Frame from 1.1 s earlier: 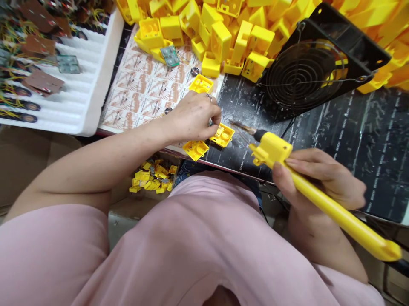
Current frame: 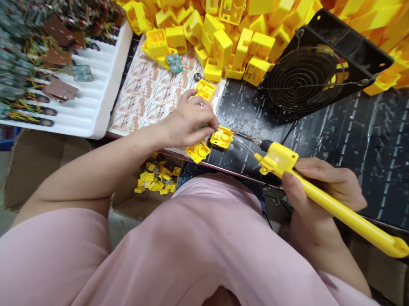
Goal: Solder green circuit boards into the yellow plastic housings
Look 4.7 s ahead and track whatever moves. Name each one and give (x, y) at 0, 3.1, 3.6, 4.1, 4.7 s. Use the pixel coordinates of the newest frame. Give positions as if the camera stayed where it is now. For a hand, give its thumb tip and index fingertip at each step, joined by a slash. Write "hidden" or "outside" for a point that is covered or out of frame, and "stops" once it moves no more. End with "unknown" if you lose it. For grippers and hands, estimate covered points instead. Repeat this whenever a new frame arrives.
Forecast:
yellow soldering gun: (304, 182) (281, 173) (278, 152) (239, 139) (247, 144)
yellow plastic housing: (204, 90) (204, 90) (223, 135) (218, 143) (222, 144)
green circuit board: (174, 63) (174, 63) (174, 63) (174, 70) (174, 78)
left hand: (212, 127)/(212, 132) (157, 153)/(170, 138) (225, 134)/(221, 109) unknown
right hand: (276, 170)/(296, 163) (255, 161)/(255, 154) (250, 157)/(250, 151) (211, 154)/(220, 139) (223, 154)/(226, 138)

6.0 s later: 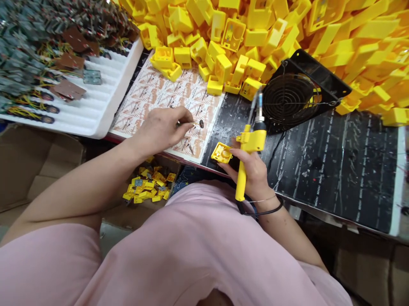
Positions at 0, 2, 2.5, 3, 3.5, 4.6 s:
yellow soldering gun: (247, 155) hidden (282, 195) (285, 188) (281, 193) (314, 194)
green circuit board: (180, 124) hidden hidden (197, 157) hidden hidden
left hand: (189, 124)/(191, 122) (203, 153)/(202, 153) (204, 153)/(202, 153) (201, 147)/(203, 150) (205, 146)/(206, 146) (207, 145)/(207, 142)

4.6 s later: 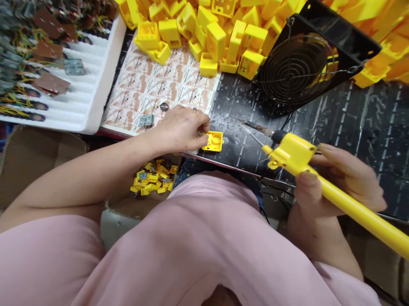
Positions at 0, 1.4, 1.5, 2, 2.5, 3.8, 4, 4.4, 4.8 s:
yellow soldering gun: (323, 183) (379, 194) (382, 198) (395, 195) (394, 194) (377, 196) (372, 195) (377, 196) (397, 213)
yellow plastic housing: (213, 141) (217, 95) (217, 95) (239, 121) (223, 88) (215, 80) (237, 107) (234, 128) (249, 150)
left hand: (203, 134)/(203, 131) (215, 109)/(218, 83) (217, 104)/(220, 80) (234, 120)/(238, 100) (225, 97)/(225, 77) (221, 89)/(216, 67) (234, 121)/(232, 100) (237, 137)/(239, 114) (245, 152)/(254, 143)
right hand: (290, 164)/(328, 143) (372, 187)/(371, 160) (374, 189)/(387, 165) (391, 184)/outside (385, 182)/outside (369, 178)/(388, 169) (370, 178)/(386, 168) (382, 180)/(392, 169) (399, 197)/outside

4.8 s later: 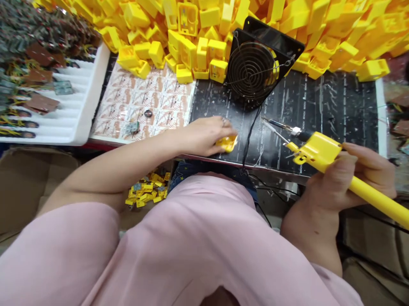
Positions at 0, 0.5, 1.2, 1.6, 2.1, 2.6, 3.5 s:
yellow soldering gun: (342, 172) (298, 142) (258, 130) (221, 125) (225, 128) (213, 128) (201, 127)
green circuit board: (132, 128) (132, 128) (132, 128) (132, 128) (132, 128) (132, 128) (142, 129)
yellow plastic housing: (184, 75) (184, 75) (181, 99) (183, 131) (205, 135) (200, 139) (189, 139)
yellow plastic housing: hidden hidden (182, 79) (182, 79) (184, 133) (188, 139) (180, 136)
left hand: (224, 145)/(233, 136) (138, 135)/(142, 140) (182, 96)/(183, 98) (180, 102)/(186, 101) (185, 140)/(188, 118) (189, 145)/(187, 126) (142, 130)/(135, 123)
right hand: (339, 157)/(347, 147) (315, 153)/(312, 119) (236, 135)/(234, 126) (197, 149)/(200, 130) (206, 145)/(208, 128) (201, 148)/(196, 131) (185, 148)/(183, 131)

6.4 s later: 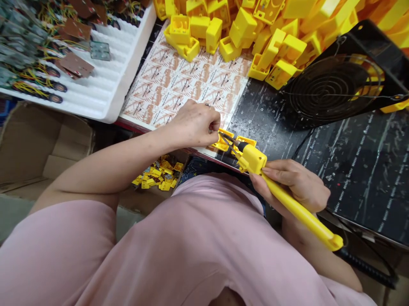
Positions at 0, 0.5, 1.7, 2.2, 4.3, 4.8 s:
yellow soldering gun: (275, 184) (294, 183) (304, 178) (283, 187) (270, 144) (279, 140)
left hand: (212, 133)/(213, 133) (212, 132)/(211, 132) (209, 133)/(207, 135) (211, 137)/(209, 142) unknown
right hand: (248, 172)/(261, 177) (269, 171)/(280, 171) (277, 168)/(308, 150) (256, 181)/(265, 181) (242, 151)/(250, 139) (245, 151)/(258, 137)

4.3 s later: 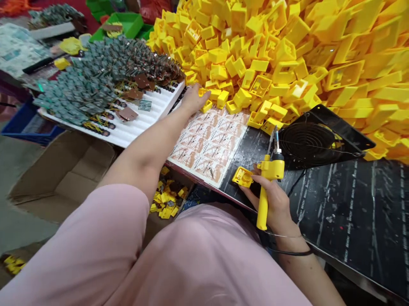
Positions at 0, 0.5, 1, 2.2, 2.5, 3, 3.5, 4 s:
yellow soldering gun: (268, 180) (276, 178) (276, 179) (274, 179) (268, 180) (243, 134) (258, 136) (253, 153)
yellow plastic housing: (243, 177) (249, 175) (253, 175) (251, 178) (244, 181) stops
yellow plastic housing: hidden (230, 159) (235, 165) (220, 165) (226, 177) stops
yellow plastic housing: hidden (231, 142) (230, 142) (230, 142) (230, 142) (228, 143) (245, 150) (242, 161)
yellow plastic housing: hidden (217, 147) (201, 145) (201, 145) (201, 145) (211, 147) (219, 141) (226, 159)
right hand: (244, 185)/(251, 175) (246, 184)/(257, 174) (248, 182)/(258, 173) (246, 186)/(256, 174) (242, 191)/(249, 176) (229, 158)/(228, 142) (237, 156)/(242, 142) (236, 174)/(238, 154)

